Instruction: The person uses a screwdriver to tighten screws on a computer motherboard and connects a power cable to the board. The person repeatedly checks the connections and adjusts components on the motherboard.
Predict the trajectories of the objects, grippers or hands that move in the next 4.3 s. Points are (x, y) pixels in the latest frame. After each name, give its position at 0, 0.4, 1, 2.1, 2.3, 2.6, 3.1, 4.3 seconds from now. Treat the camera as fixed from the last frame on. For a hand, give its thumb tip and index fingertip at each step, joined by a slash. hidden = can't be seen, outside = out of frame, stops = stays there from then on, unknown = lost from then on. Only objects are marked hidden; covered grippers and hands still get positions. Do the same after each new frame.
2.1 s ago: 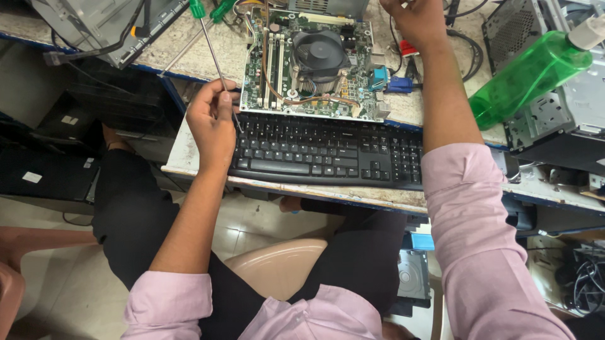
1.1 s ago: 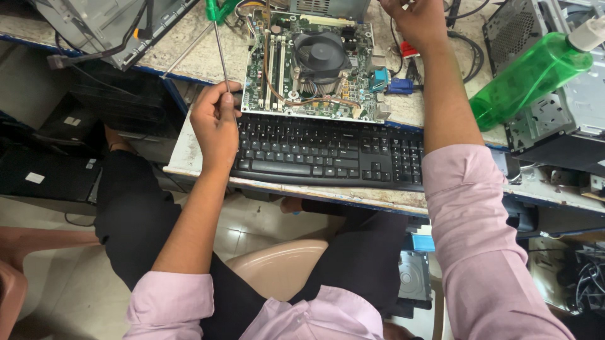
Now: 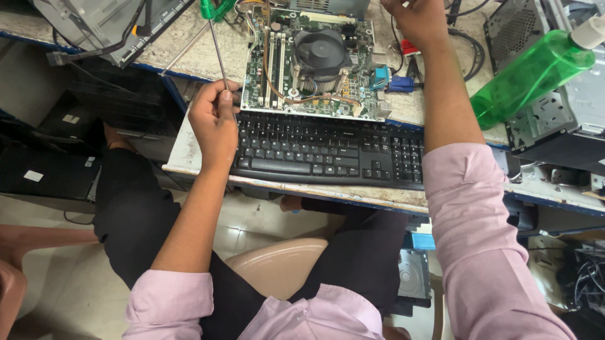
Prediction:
green-handled screwdriver: (213, 32) (224, 36) (225, 34) (228, 36) (230, 38) (195, 36) (123, 79) (149, 115)
black power cable: (454, 11) (454, 11) (454, 12) (454, 13) (454, 13) (453, 12) outside outside
left hand: (230, 91)/(237, 86) (237, 93)/(236, 88) (236, 92)/(236, 88) (232, 90)/(233, 84) (233, 91)/(231, 84) (222, 86)/(223, 84) (195, 85)/(199, 84) (202, 89)/(209, 84)

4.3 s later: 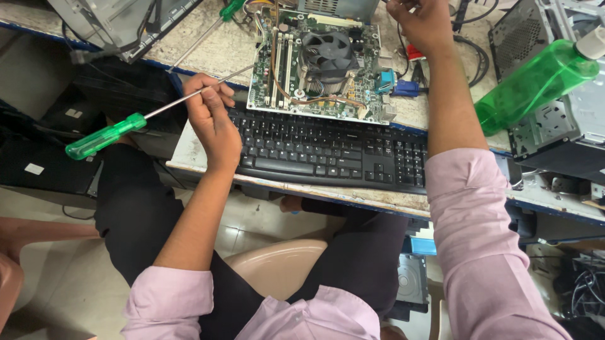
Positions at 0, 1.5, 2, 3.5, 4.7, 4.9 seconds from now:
green-handled screwdriver: (156, 112) (163, 111) (164, 117) (198, 63) (264, 94) (287, 100)
left hand: (209, 88)/(217, 83) (215, 87)/(224, 86) (210, 89)/(221, 88) (239, 91)/(241, 102) (286, 123)/(274, 117) (299, 129)/(278, 127)

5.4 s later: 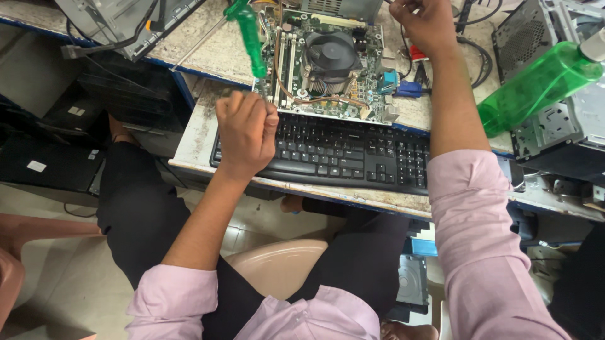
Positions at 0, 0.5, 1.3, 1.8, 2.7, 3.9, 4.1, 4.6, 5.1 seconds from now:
green-handled screwdriver: (261, 80) (273, 73) (259, 76) (261, 78) (267, 80) (256, 79) (269, 84) (263, 89) (273, 88)

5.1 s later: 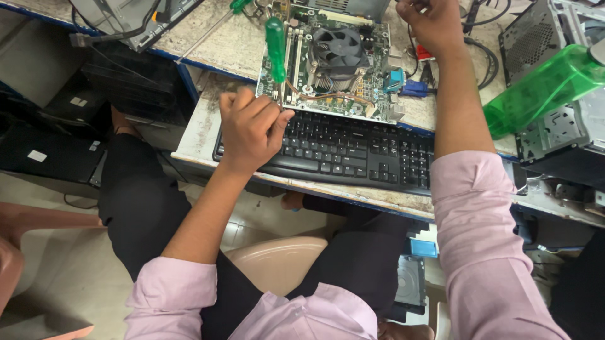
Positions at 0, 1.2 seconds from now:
green-handled screwdriver: (280, 85) (270, 95)

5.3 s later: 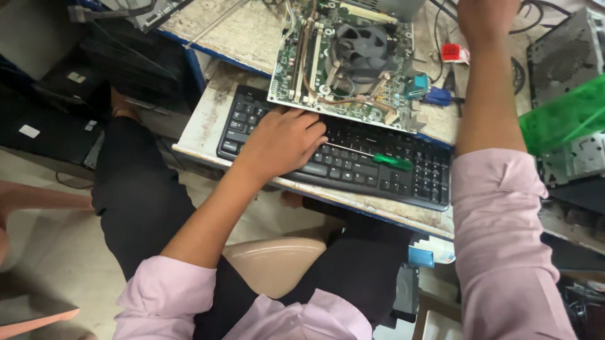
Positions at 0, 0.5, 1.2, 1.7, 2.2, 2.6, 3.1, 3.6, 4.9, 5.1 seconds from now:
green-handled screwdriver: (364, 154) (348, 147) stops
black power cable: hidden outside outside (446, 16) stops
green RAM stick: (306, 62) (306, 62) (306, 62) (306, 62) (306, 62) (306, 62) (306, 58) (306, 53) (305, 18) (307, 13)
left hand: (324, 143)/(316, 139) (381, 2)/outside outside (285, 108)/(280, 79) (276, 105)/(284, 89) (281, 101)/(286, 91) (283, 103)/(286, 95) (278, 102)/(286, 91) (309, 111)/(315, 89) (312, 113)/(309, 95)

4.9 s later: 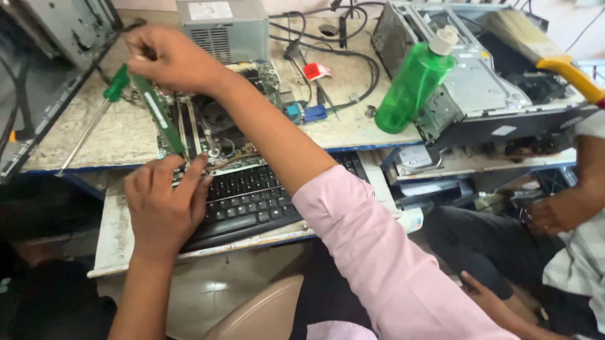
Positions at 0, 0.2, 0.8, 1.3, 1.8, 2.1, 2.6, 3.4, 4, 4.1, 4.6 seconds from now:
green RAM stick: (159, 113) (160, 107) (184, 129) (176, 137) (174, 140) (176, 138) (177, 137) (179, 137) (175, 132) stops
left hand: (210, 180)/(204, 160) (213, 180)/(202, 168) (215, 182)/(201, 168) (211, 184)/(202, 174) (203, 186)/(197, 176) (203, 184)/(198, 175) (205, 183)/(197, 174) (203, 185)/(199, 175) (203, 182)/(199, 175) (203, 183)/(198, 174) (207, 186)/(199, 156)
right hand: (135, 66)/(155, 65) (143, 50)/(157, 56) (174, 73)/(190, 84) (173, 90)/(195, 95) (177, 96)/(196, 90) (176, 96)/(194, 88) (179, 92)/(198, 89) (179, 97)/(195, 87) (181, 96)/(193, 85) (186, 97)/(193, 86) (194, 108)/(206, 98)

